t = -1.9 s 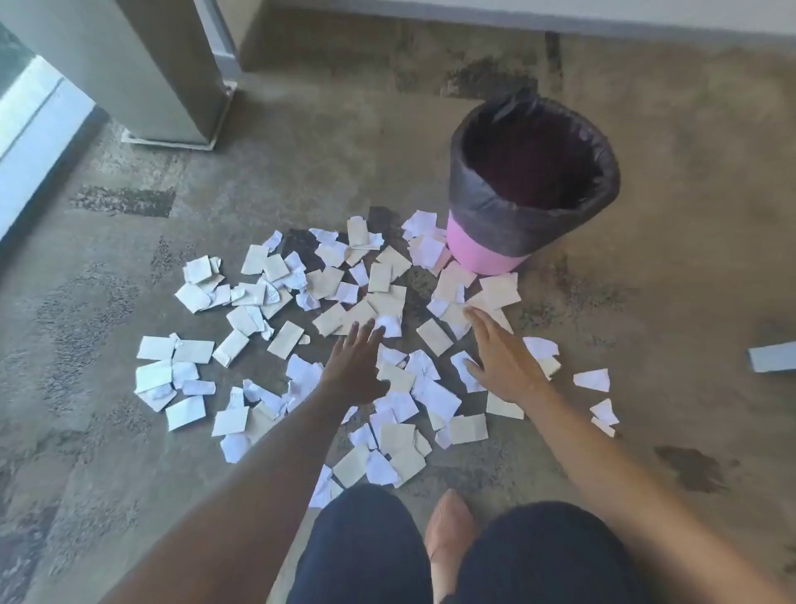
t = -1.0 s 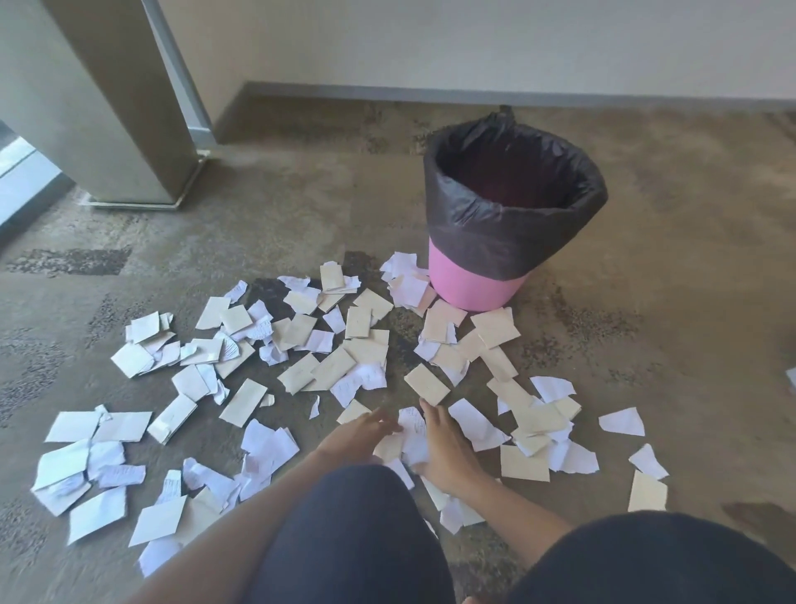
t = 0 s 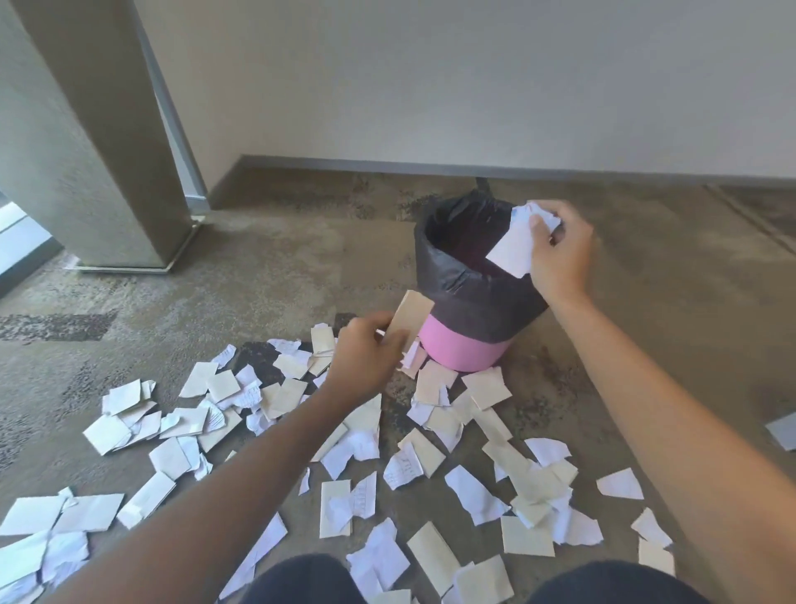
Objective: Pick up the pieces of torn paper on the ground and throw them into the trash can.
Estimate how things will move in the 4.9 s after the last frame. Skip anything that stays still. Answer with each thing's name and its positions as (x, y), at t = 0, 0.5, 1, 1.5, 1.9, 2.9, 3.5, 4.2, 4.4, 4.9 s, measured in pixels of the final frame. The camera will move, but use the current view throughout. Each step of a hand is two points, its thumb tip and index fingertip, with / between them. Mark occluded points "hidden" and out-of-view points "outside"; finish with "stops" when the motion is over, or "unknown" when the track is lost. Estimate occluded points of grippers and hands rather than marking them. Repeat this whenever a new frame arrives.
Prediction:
bunch of white paper scraps: (377, 558) (377, 558) (377, 558) (377, 558) (376, 533) (353, 548) (391, 307) hidden hidden hidden
bunch of beige and white paper scraps: (539, 483) (539, 483) (530, 490) (451, 500) (430, 518) (384, 514) (491, 289) hidden hidden hidden
few white and beige paper scraps: (647, 524) (647, 524) (647, 524) (647, 524) (647, 524) (647, 524) (647, 524) (647, 524) (647, 524) (651, 554)
left hand: (400, 328)/(405, 338) (462, 256)/(447, 230) (392, 543)/(383, 452) (364, 544)/(384, 472) (365, 556)/(356, 485) (333, 567)/(332, 557) (359, 325)/(357, 307) (486, 205)/(478, 211) (447, 256)/(439, 248) (512, 547)/(507, 484)
right hand: (537, 226)/(527, 213) (564, 321)/(571, 300) (477, 463)/(522, 441) (419, 555)/(455, 478) (453, 522)/(437, 497) (368, 505)/(374, 491) (482, 288)/(485, 275) (532, 235)/(517, 226) (554, 260)/(547, 246) (598, 512)/(594, 473)

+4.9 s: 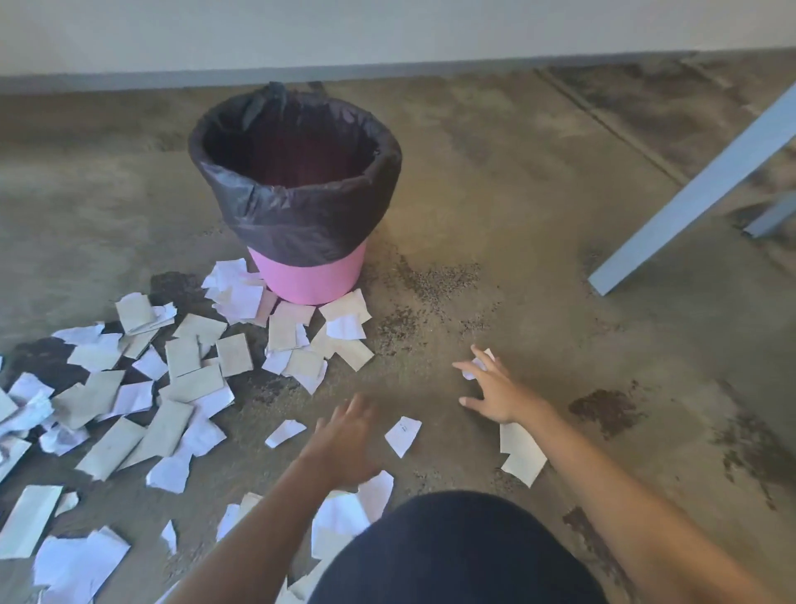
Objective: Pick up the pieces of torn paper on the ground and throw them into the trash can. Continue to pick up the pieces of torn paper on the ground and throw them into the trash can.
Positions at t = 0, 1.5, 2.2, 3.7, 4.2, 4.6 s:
few white and beige paper scraps: (507, 417) (521, 456) (510, 427) (344, 136) hidden hidden
small stack of beige and white paper scraps: (348, 513) (348, 545) (308, 469) (260, 116) (255, 156) hidden
left hand: (384, 461)/(375, 404) (322, 580)/(387, 495) (312, 480)/(318, 449) (252, 137)/(243, 130) (259, 132)/(227, 136) (242, 265)/(226, 257)
right hand: (462, 398)/(457, 365) (537, 498)/(519, 478) (507, 441)/(509, 409) (344, 150)/(345, 124) (316, 153)/(340, 105) (371, 230)/(380, 216)

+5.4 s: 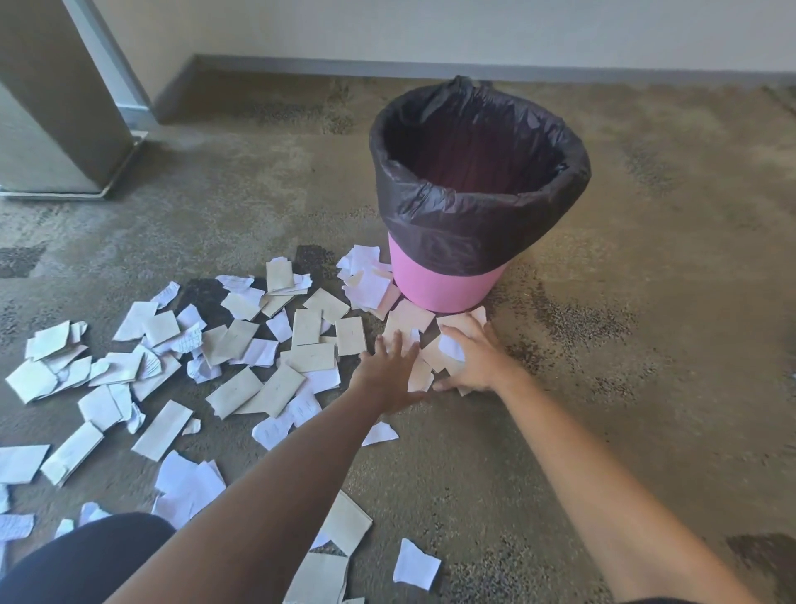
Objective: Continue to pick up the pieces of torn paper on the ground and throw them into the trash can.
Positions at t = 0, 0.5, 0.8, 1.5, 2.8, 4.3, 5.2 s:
bunch of mostly beige paper scraps: (408, 339) (408, 340) (403, 330) (395, 222) hidden hidden hidden
stack of beige scraps with a white scrap: (455, 345) (457, 335) (457, 335) (509, 306) hidden hidden hidden
handful of beige and white paper scraps: (259, 394) (259, 394) (259, 394) (259, 394) (259, 394) (225, 433) (247, 278)
handful of beige and white paper scraps: (317, 356) (317, 356) (317, 356) (317, 356) (317, 356) (270, 400) (324, 367)
left hand: (423, 393)/(412, 339) (385, 361)/(398, 355) (374, 349)/(385, 346) (329, 223)/(360, 215) (282, 391)/(275, 337) (213, 456)/(222, 417) (225, 287)/(215, 274)
right hand: (434, 392)/(442, 325) (450, 359)/(435, 329) (472, 349)/(452, 333) (514, 303)/(517, 298) (386, 343)/(386, 313) (266, 430)/(274, 372) (314, 370)/(333, 346)

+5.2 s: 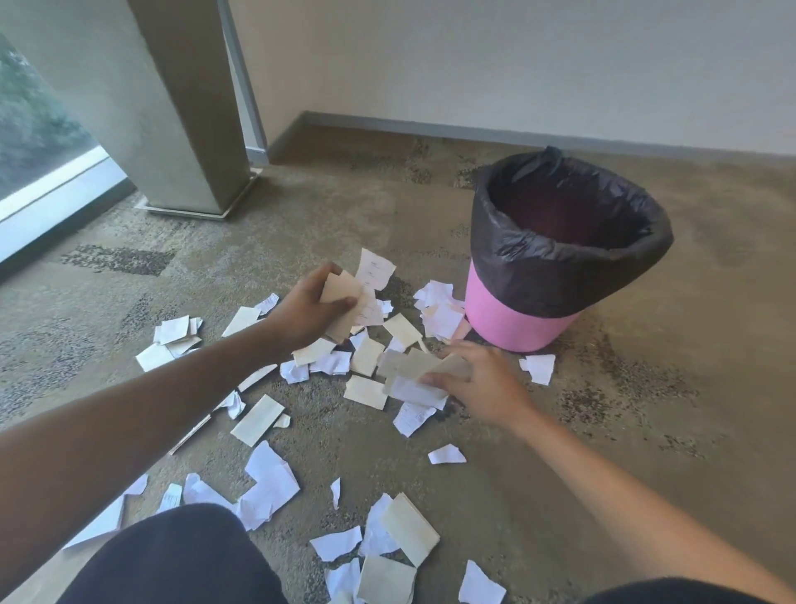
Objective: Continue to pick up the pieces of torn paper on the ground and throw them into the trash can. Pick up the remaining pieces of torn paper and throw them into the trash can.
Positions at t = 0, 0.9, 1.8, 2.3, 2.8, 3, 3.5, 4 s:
handful of beige and white paper scraps: (354, 294) (543, 165) hidden hidden hidden hidden hidden hidden
gathered white and beige paper scraps: (539, 367) (539, 367) (542, 362) (527, 376) (461, 433) (418, 481) (384, 583) (379, 590)
few white paper scraps: hidden (423, 411) (428, 412) (396, 436) (361, 464) (346, 474) hidden hidden
left hand: (352, 297)/(345, 286) (540, 172)/(532, 152) (437, 411)/(436, 369) (418, 420)/(433, 397) (384, 420)/(396, 410) (364, 465)/(360, 463) (350, 593)/(404, 487) outside/(411, 501)
right hand: (420, 376)/(431, 360) (601, 212)/(616, 202) (523, 366)/(561, 351) (521, 379)/(520, 372) (428, 452)/(432, 427) (392, 512)/(398, 479) outside/(360, 578) outside/(372, 579)

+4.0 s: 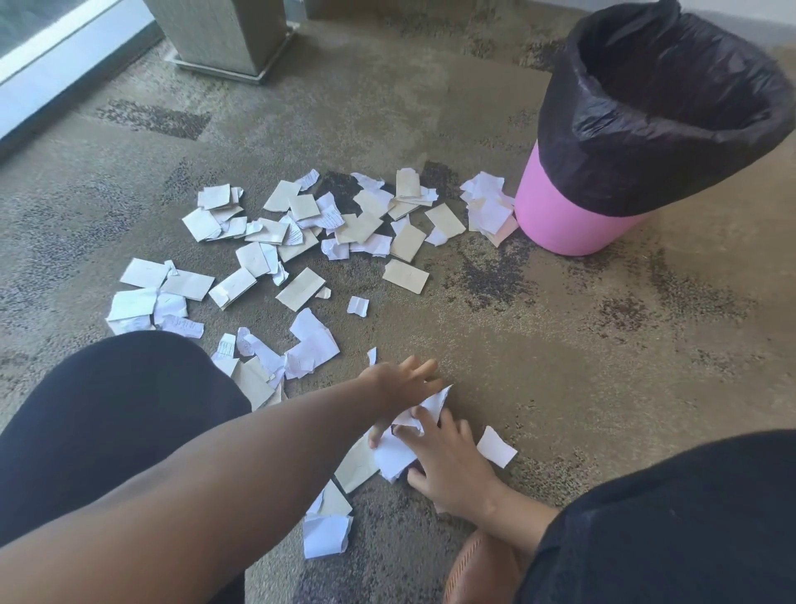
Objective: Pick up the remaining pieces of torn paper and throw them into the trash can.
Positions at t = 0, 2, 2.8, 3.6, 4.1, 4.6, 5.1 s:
wad of white and beige paper scraps: (496, 447) (496, 447) (496, 447) (490, 382) (464, 281) (447, 316) (444, 339)
left hand: (374, 448)/(440, 374) (413, 488)/(454, 462) outside (447, 215)/(454, 172) (382, 439)/(417, 354) (420, 492)/(418, 414) (383, 473)/(398, 449)
right hand: (413, 462)/(400, 429) (664, 70)/(661, 54) (503, 449)/(497, 402) (500, 386)/(505, 385) (460, 284)/(460, 286) (446, 331)/(446, 324) (442, 359)/(453, 361)

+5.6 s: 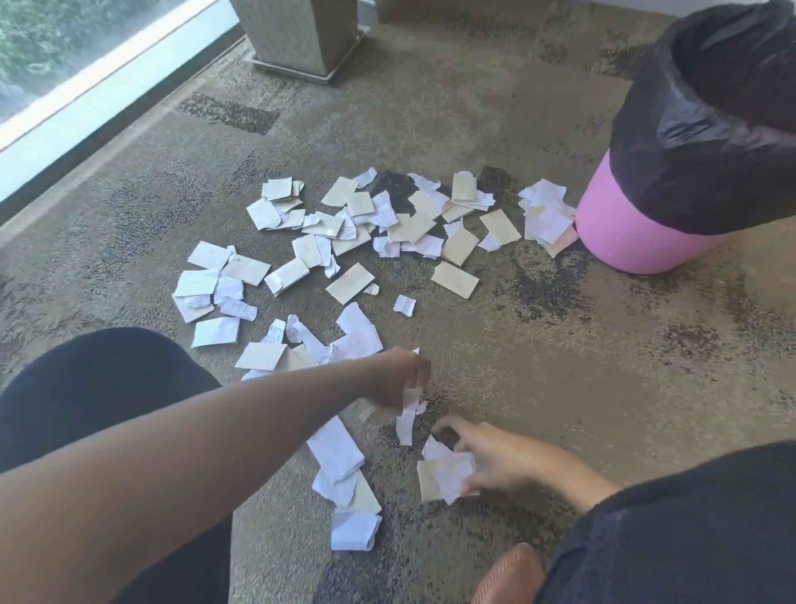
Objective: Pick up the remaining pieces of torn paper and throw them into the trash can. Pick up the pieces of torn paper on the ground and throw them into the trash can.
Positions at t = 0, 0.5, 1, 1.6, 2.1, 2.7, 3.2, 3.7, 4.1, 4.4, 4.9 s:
wad of white and beige paper scraps: (445, 473) (432, 476) (407, 499) (317, 512) (348, 559) (373, 521) (688, 190) outside outside hidden hidden
beige paper strip with white scraps: (404, 408) (407, 427) (400, 430) (402, 341) (419, 332) (471, 278) (566, 149) outside hidden hidden hidden
left hand: (402, 410)/(421, 386) (397, 454)/(427, 405) (375, 444)/(400, 422) (390, 352)/(385, 339) (415, 343)/(407, 327) (486, 286)/(468, 275) (559, 152)/(556, 154) outside (765, 46)/(745, 22) (657, 66)/(653, 62) (335, 318)/(336, 273)
right hand: (461, 492)/(435, 432) (456, 477)/(434, 448) (432, 490)/(431, 497) (332, 507)/(328, 504) (366, 553)/(349, 536) (382, 526)/(393, 506) (656, 192)/(680, 193) outside outside outside (464, 296)/(458, 266)

